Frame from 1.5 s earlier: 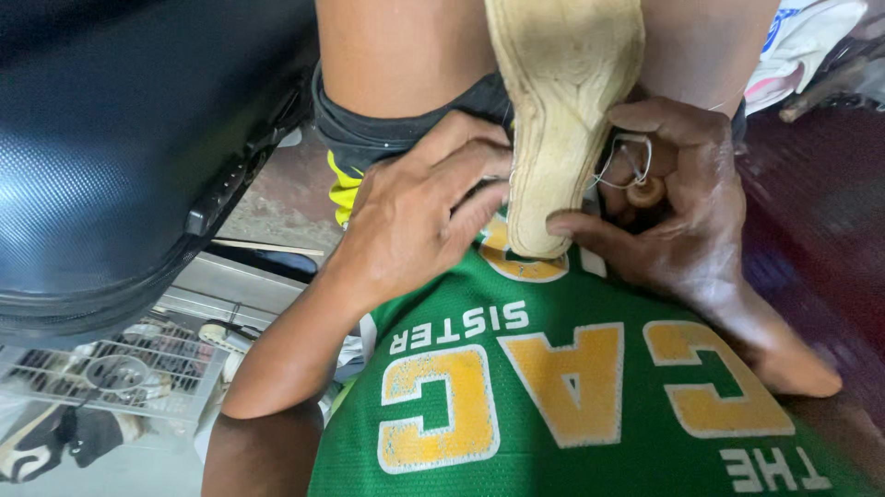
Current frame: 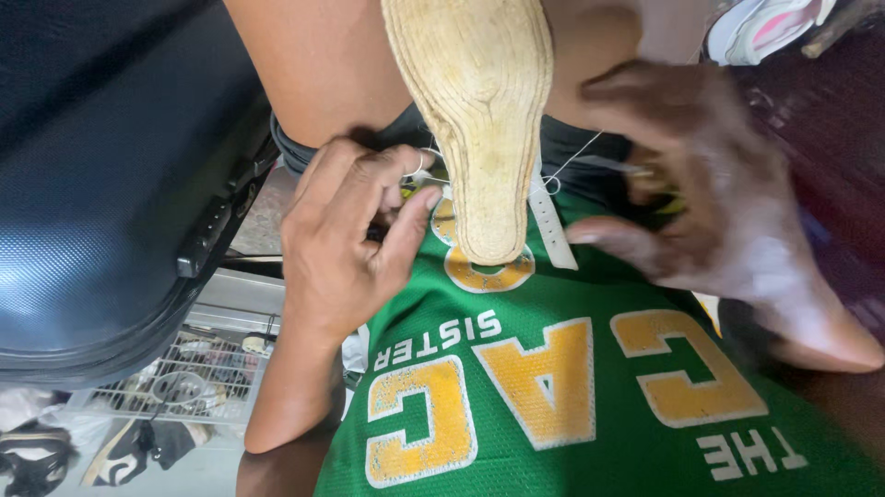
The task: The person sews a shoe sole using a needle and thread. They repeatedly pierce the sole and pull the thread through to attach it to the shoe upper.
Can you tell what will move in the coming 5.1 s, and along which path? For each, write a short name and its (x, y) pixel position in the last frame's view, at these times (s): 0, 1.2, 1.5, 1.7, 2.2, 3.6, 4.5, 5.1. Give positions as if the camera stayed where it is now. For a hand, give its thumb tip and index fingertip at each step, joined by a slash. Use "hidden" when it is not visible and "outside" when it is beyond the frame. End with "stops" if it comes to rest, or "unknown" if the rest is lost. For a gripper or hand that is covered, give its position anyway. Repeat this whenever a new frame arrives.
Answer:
white sandal with tan sole: (481, 97) (489, 95) (490, 86) (488, 89) (498, 95) outside outside outside
wooden-handled sewing awl: (644, 173) (650, 112) (670, 90) (680, 110) (633, 145) outside outside outside
white thread: (570, 160) (411, 206) (563, 180) (562, 168) (683, 74) outside (785, 112) (785, 112)
left hand: (425, 198)/(409, 171) (442, 202)/(351, 217) (418, 168)/(357, 208) (434, 174)/(409, 158) (480, 183)/(454, 180) (527, 87)/(540, 69) outside outside
right hand: (568, 222)/(596, 107) (637, 130)/(620, 155) (635, 92)/(629, 140) (633, 117)/(619, 118) (546, 185)/(573, 166) (779, 1)/outside outside outside

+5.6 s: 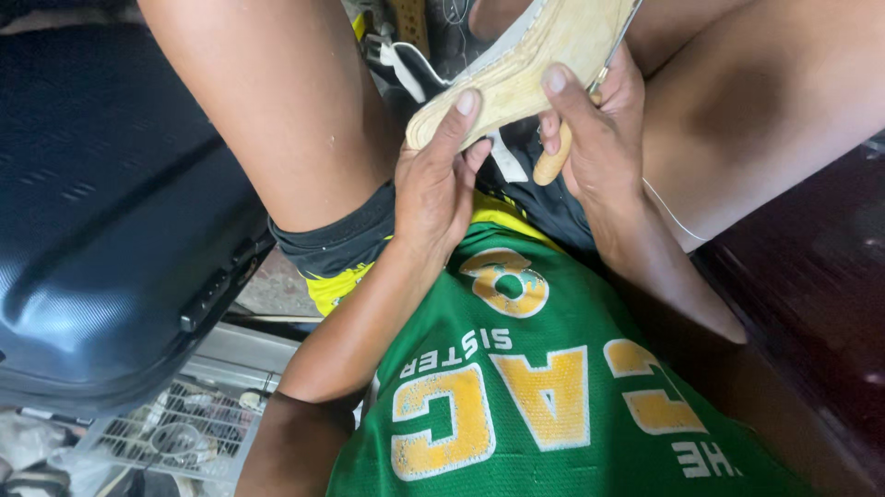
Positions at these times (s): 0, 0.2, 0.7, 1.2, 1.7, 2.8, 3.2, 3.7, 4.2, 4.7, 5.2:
white sandal with tan sole: (536, 69) (540, 64) (528, 34) outside outside outside outside outside (416, 12) (437, 100) (430, 115)
wooden-handled sewing awl: (589, 99) (593, 94) (586, 124) (801, 122) (735, 121) (464, 158) (479, 180) (477, 161) (502, 163) (503, 232) (478, 231)
white thread: (671, 214) (671, 214) (552, 95) (702, 7) outside (522, 116) stops
left hand: (461, 105)/(467, 93) (469, 95)/(477, 80) (421, 65)/(480, 60) (377, 6)/outside (377, 29)/(416, 3) (336, 68)/(383, 30) (338, 78)/(361, 19) (354, 99)/(369, 74) (393, 125)/(377, 109) (379, 195)/(382, 172) (392, 192)/(387, 187)
right hand: (550, 69)/(560, 39) (554, 67)/(565, 39) (613, 33)/(604, 8) outside/(825, 59) (797, 57)/(746, 44) (445, 165)/(408, 85) (442, 166)/(391, 90) (466, 171)/(415, 104) (485, 176)/(440, 112) (500, 251)/(473, 201) (476, 240)/(452, 199)

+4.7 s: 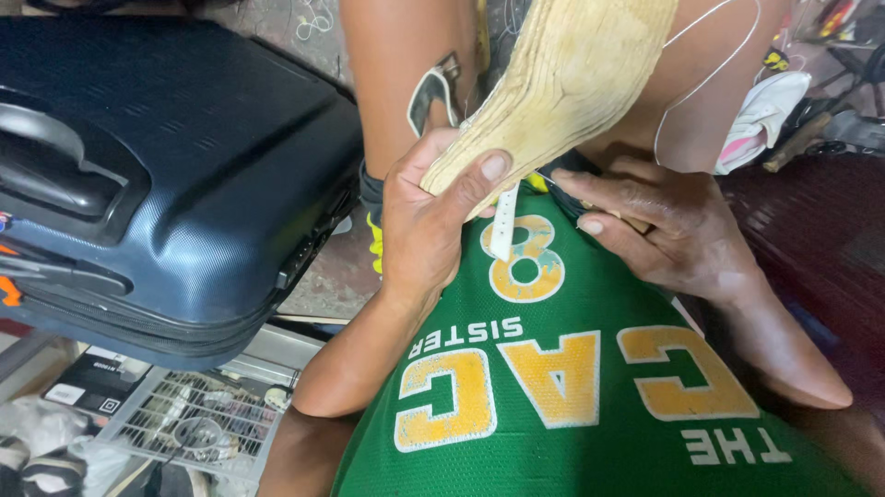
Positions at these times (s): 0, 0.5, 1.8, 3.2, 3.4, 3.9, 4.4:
white sandal with tan sole: (560, 83) (535, 102) (515, 113) (490, 111) (487, 110) (520, 137) (516, 166)
wooden-handled sewing awl: (588, 204) (559, 207) (545, 201) (533, 183) (530, 179) (587, 186) (590, 205)
left hand: (500, 161)/(496, 145) (494, 167)/(485, 165) (469, 159)/(487, 153) (463, 153)/(473, 143) (457, 152)/(470, 142) (454, 202)/(455, 200) (497, 199)/(491, 203)
right hand: (582, 223)/(564, 177) (555, 216)/(539, 178) (554, 222)/(537, 181) (532, 197)/(522, 165) (527, 193)/(517, 162) (619, 199)/(583, 169) (619, 214)/(586, 193)

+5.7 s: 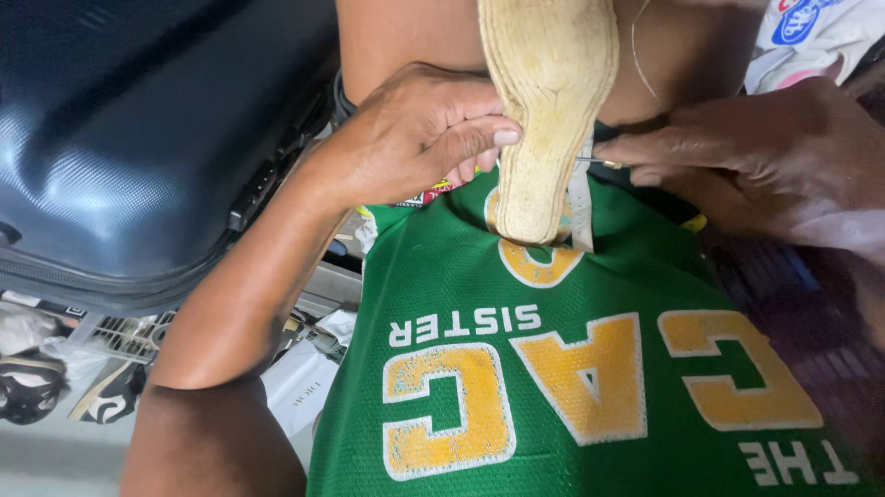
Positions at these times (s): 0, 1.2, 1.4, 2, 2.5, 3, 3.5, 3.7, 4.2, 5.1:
white sandal with tan sole: (550, 86) (550, 90) (543, 90) (542, 92) (535, 88) (532, 82) (561, 108) (568, 70) (650, 40) (585, 29)
wooden-handled sewing awl: (614, 163) (612, 166) (609, 169) (608, 169) (593, 163) (589, 160) (614, 158) (629, 147) (725, 86) (643, 87)
white thread: (636, 48) (636, 48) (636, 48) (636, 48) (636, 48) (636, 48) (636, 48) (636, 48) (636, 48) (396, 9)
left hand: (510, 127)/(506, 142) (494, 207)/(486, 129) (497, 207)/(487, 133) (495, 190)/(484, 137) (493, 192)/(483, 130) (491, 192)/(482, 125) (520, 208)/(519, 131) (534, 196)/(508, 147) (597, 162)/(567, 143) (485, 149)/(477, 68)
right hand: (657, 181)/(616, 151) (650, 189)/(614, 157) (640, 191)/(611, 155) (637, 187)/(607, 153) (621, 191)/(597, 155) (609, 188)/(593, 150) (616, 171)/(610, 140) (641, 155)/(629, 125) (762, 80)/(716, 88) (656, 122)/(656, 67)

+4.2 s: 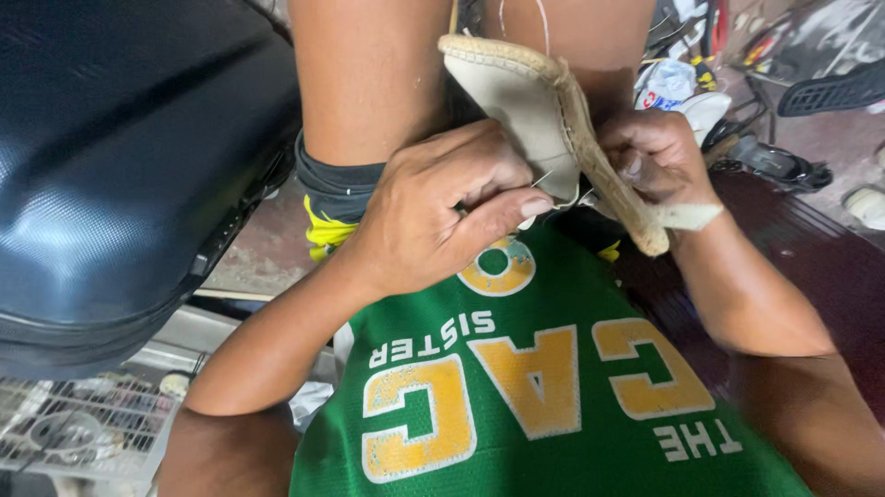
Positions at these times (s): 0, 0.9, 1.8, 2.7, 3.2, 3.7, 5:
white sandal with tan sole: (560, 131) (517, 122) (511, 125) (510, 128) (520, 129) (520, 123) (524, 118)
wooden-handled sewing awl: (608, 163) (558, 161) (549, 172) (544, 177) (579, 181) (611, 175) (648, 181)
white thread: (542, 25) (376, 98) (465, 166) (459, 179) (576, 127) (575, 125) (568, 181)
left hand: (540, 201)/(520, 190) (451, 200)/(446, 142) (456, 174)/(464, 160) (458, 186)/(467, 157) (477, 181)/(484, 169) (512, 185)/(489, 169) (520, 181)/(480, 119)
right hand: (629, 160)/(603, 164) (568, 184)/(565, 148) (563, 199)/(551, 161) (545, 192)/(548, 161) (553, 198)/(599, 176) (567, 195)/(563, 174) (605, 194)/(662, 187)

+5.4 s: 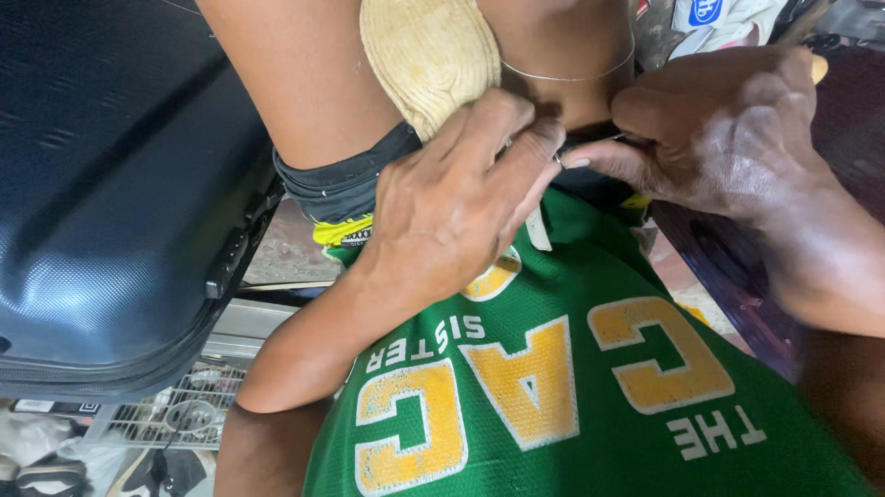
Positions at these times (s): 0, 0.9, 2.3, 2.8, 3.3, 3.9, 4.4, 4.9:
white sandal with tan sole: (442, 76) (435, 67) (451, 73) (447, 69) (441, 66) (438, 77) (463, 121) (460, 101)
wooden-handled sewing awl: (629, 135) (612, 139) (791, 166) (623, 132) (599, 153) (572, 177) (621, 145) (648, 129)
white thread: (560, 155) (546, 135) (592, 157) (546, 134) (564, 102) (567, 93) (558, 100) (572, 91)
left hand: (547, 172)/(550, 127) (505, 141)/(495, 144) (502, 174)/(523, 66) (524, 212)/(510, 74) (530, 208)/(520, 63) (528, 198)/(495, 51) (466, 212)/(430, 109) (414, 475)/(453, 467)
right hand: (585, 164)/(662, 138) (559, 166)/(599, 128) (652, 166)/(664, 149) (573, 106)/(570, 88) (768, 14)/outside (568, 156)/(569, 112) (601, 119)/(607, 74) (612, 142)/(637, 95)

